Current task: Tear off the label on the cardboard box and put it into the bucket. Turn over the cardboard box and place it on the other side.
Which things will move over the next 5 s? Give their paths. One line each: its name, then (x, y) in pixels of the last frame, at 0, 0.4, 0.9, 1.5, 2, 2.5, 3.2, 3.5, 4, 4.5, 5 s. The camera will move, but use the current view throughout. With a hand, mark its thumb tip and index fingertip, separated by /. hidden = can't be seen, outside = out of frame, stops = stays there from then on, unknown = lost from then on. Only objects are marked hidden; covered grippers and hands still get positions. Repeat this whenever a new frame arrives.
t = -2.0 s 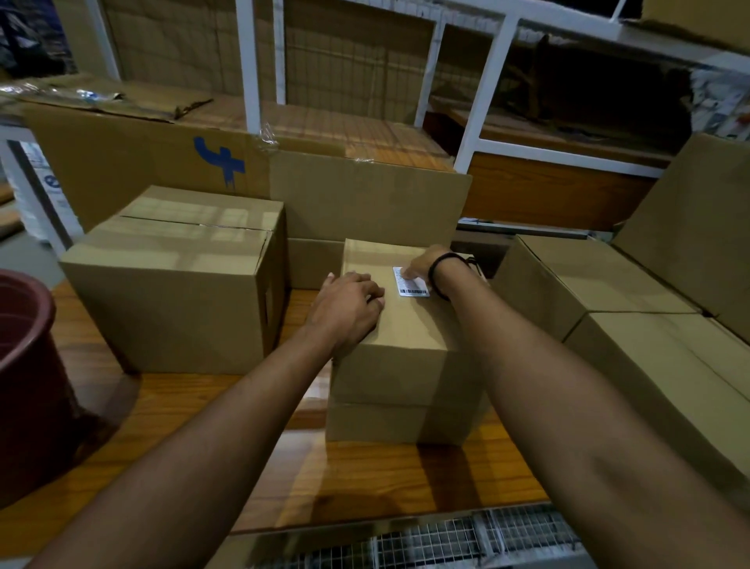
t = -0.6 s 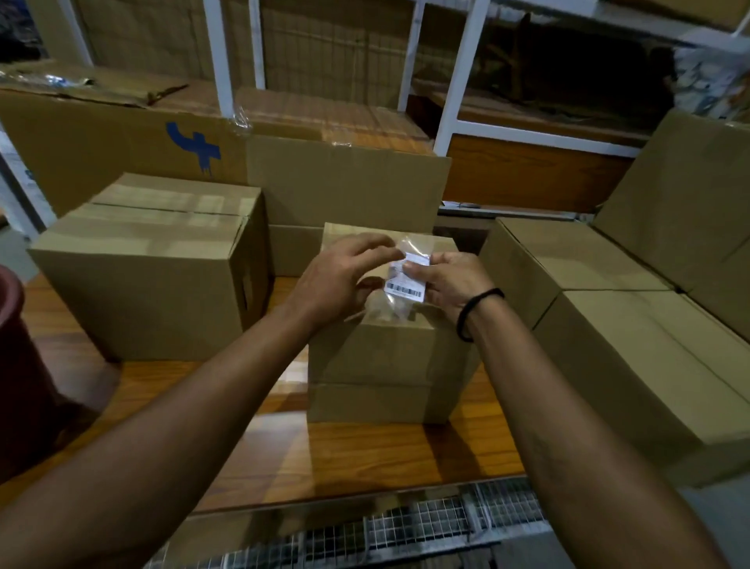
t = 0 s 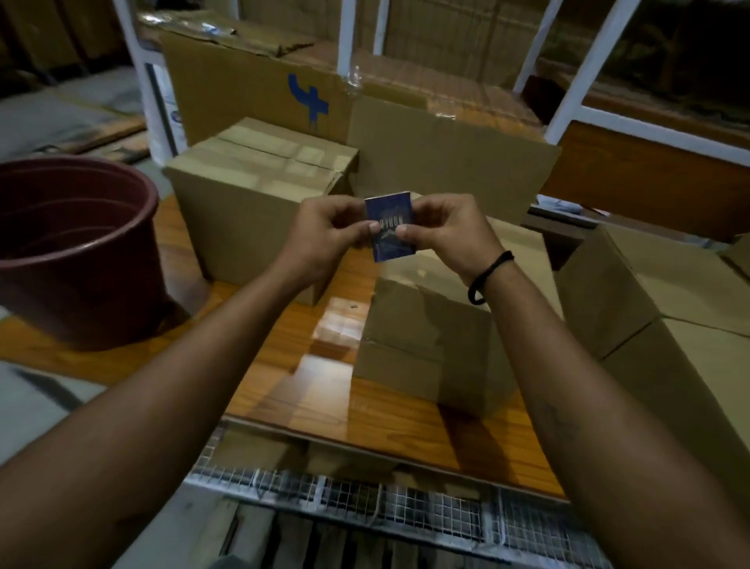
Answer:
plain cardboard box: (451, 323) (451, 323) (451, 323) (451, 323) (451, 323) (451, 323) (441, 293) (438, 294) (449, 288) (475, 286) (485, 256)
white barcode label with blue back: (390, 226) (206, 241) (138, 216) (74, 207) hidden hidden hidden hidden hidden hidden hidden
left hand: (375, 225)/(379, 208) (185, 230)/(192, 235) (100, 204)/(118, 209) (30, 259)/(52, 244) (84, 236)/(100, 215) (337, 288)/(349, 248) (430, 281)/(427, 227) (456, 275)/(462, 214) (396, 326)/(387, 265) (413, 256)/(390, 186) (422, 279)/(419, 225)
right hand: (397, 233)/(395, 217) (203, 235)/(204, 239) (137, 222)/(149, 214) (61, 203)/(90, 198) (170, 178)/(179, 185) (443, 222)/(442, 223) (510, 269)/(527, 264) (472, 268)/(478, 244) (489, 297)/(522, 248) (576, 225)/(581, 221) (540, 277)/(569, 224)

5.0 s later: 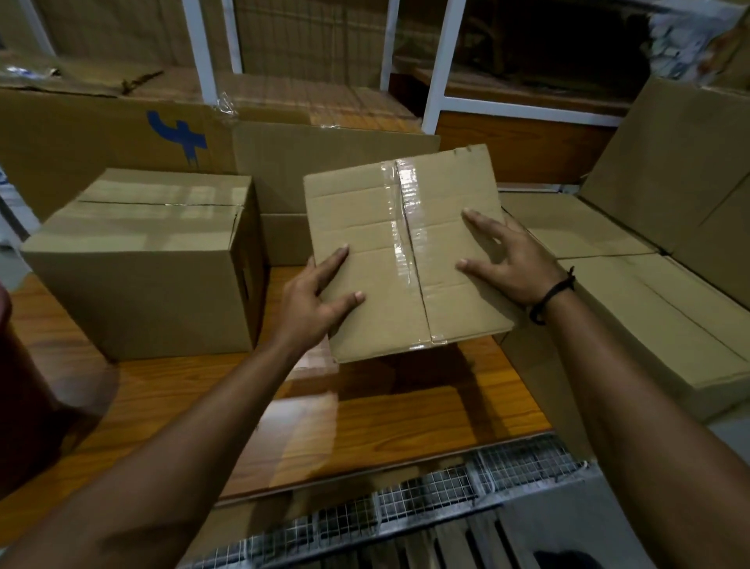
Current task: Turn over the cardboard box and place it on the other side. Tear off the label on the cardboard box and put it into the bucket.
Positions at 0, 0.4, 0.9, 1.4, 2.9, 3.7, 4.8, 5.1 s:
plain cardboard box: (410, 256) (411, 318) (426, 319) (448, 246) (612, 169) (576, 162) stops
taped cardboard box: (150, 264) (150, 264) (150, 264) (150, 264) (150, 264) (150, 264) (174, 265) (255, 282)
left hand: (359, 293)/(340, 242) (356, 262)/(354, 235) (373, 312)/(367, 268) (419, 251)/(392, 205) (605, 196)/(574, 145) (488, 212)/(478, 169) (175, 270)/(177, 241) (269, 302)/(264, 270)
right hand: (460, 261)/(469, 208) (456, 268)/(461, 243) (471, 285)/(469, 263) (509, 254)/(515, 206) (648, 186)/(719, 126) (521, 204)/(546, 148) (223, 276)/(234, 238) (319, 304)/(326, 262)

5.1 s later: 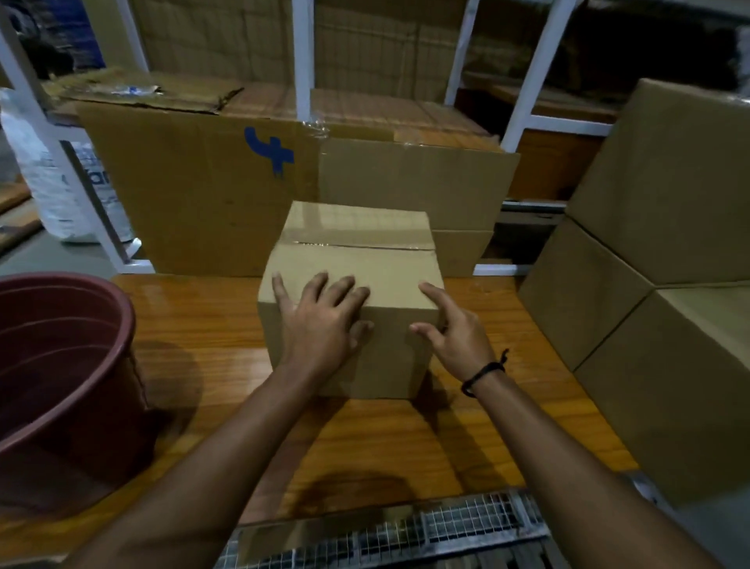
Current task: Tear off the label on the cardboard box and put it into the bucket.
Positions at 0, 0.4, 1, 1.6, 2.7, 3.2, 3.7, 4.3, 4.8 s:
taped cardboard box: (352, 299) (408, 319) (428, 311) (441, 316) (445, 323) (439, 324) (440, 322) (426, 323) (422, 327)
white barcode label: (424, 283) (424, 283) (424, 283) (424, 283) (424, 283) (415, 294) (414, 292) (405, 293) (403, 295)
left hand: (368, 321)/(362, 288) (419, 340)/(413, 272) (421, 317)/(411, 255) (384, 308)/(363, 243) (394, 327)/(363, 280) (389, 329)/(364, 286) (390, 329)/(364, 281) (371, 334)/(341, 289) (372, 335)/(342, 290)
right hand: (414, 325)/(422, 282) (446, 358)/(499, 288) (440, 337)/(470, 279) (408, 325)/(407, 251) (425, 290)/(420, 272) (420, 299)/(416, 279) (418, 297)/(401, 270) (379, 302)/(369, 276) (381, 302)/(365, 276)

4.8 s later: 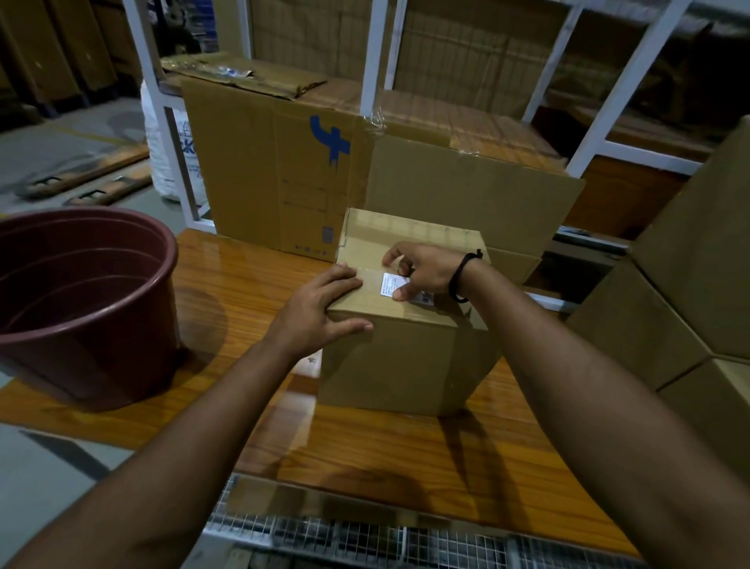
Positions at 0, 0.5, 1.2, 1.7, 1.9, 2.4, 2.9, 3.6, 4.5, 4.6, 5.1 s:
white barcode label: (403, 289) (405, 289) (402, 288) (408, 285) (409, 288) (412, 292) (414, 299) (421, 294) (426, 295) (424, 288) (506, 279)
right hand: (392, 297)/(385, 269) (397, 299)/(391, 274) (398, 298)/(399, 281) (420, 302)/(424, 294) (418, 300)/(420, 278) (419, 303)/(424, 285) (417, 307)/(424, 299) (423, 310)/(428, 284) (425, 308)/(434, 288) (427, 303)/(433, 279) (471, 289)/(484, 271)

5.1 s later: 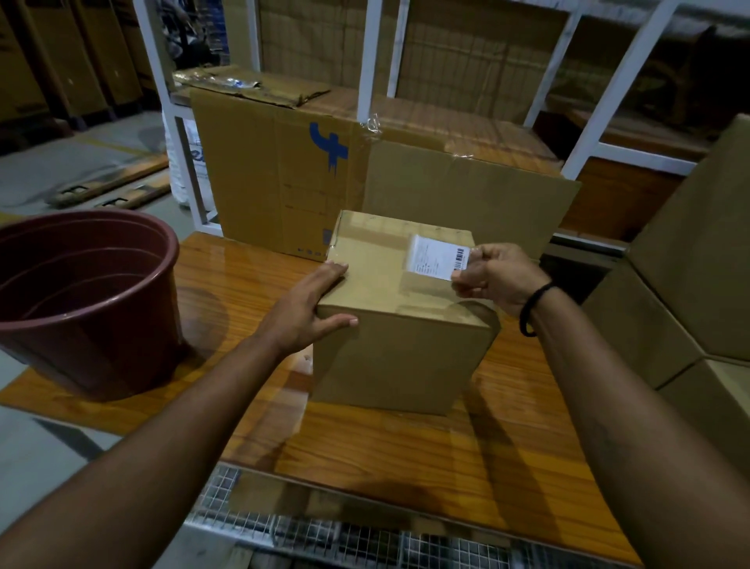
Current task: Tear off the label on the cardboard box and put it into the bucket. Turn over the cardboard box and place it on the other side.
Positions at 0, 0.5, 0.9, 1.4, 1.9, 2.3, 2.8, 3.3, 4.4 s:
taped cardboard box: (401, 314) (398, 314) (398, 314) (398, 314) (398, 314) (398, 314) (390, 313) (395, 310) (376, 313)
white barcode label: (438, 259) (418, 279) (357, 277) (177, 224) hidden hidden hidden hidden hidden
left hand: (359, 318)/(343, 264) (428, 270)/(417, 263) (355, 278)/(348, 274) (102, 317)/(110, 290) (75, 319)/(100, 295) (182, 304)/(190, 280) (355, 318)/(345, 272) (357, 318)/(346, 273) (377, 333)/(380, 259)
right hand: (453, 286)/(465, 268) (442, 288)/(436, 251) (374, 292)/(384, 281) (199, 237)/(202, 227) (103, 265)/(105, 260) (272, 258)/(269, 255) (378, 290)/(384, 273) (417, 270)/(422, 266) (438, 355)/(478, 305)

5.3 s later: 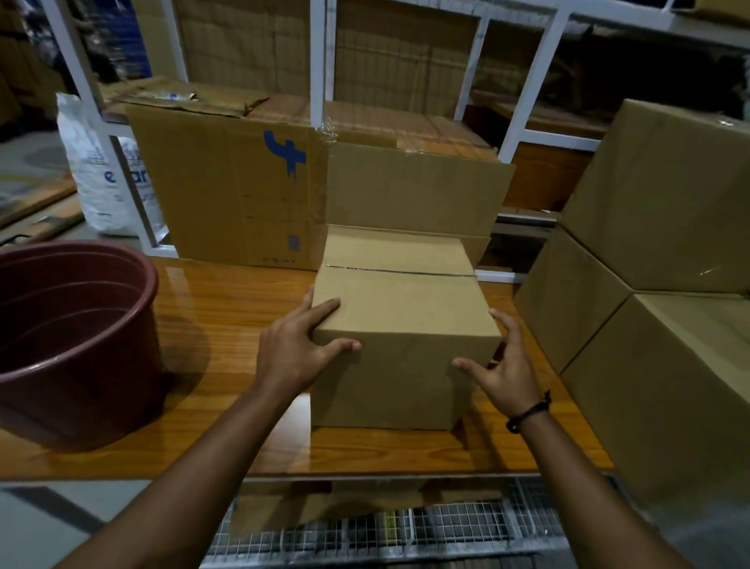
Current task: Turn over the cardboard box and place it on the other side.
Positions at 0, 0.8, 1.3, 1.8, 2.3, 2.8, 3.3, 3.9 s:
taped cardboard box: (401, 328) (427, 339) (536, 354) outside outside outside outside outside
left hand: (360, 344)/(333, 294) (376, 304)/(365, 274) (442, 282)/(452, 257) outside outside outside outside outside
right hand: (456, 365)/(490, 311) (465, 300)/(474, 273) (596, 297)/(592, 257) outside outside outside outside outside

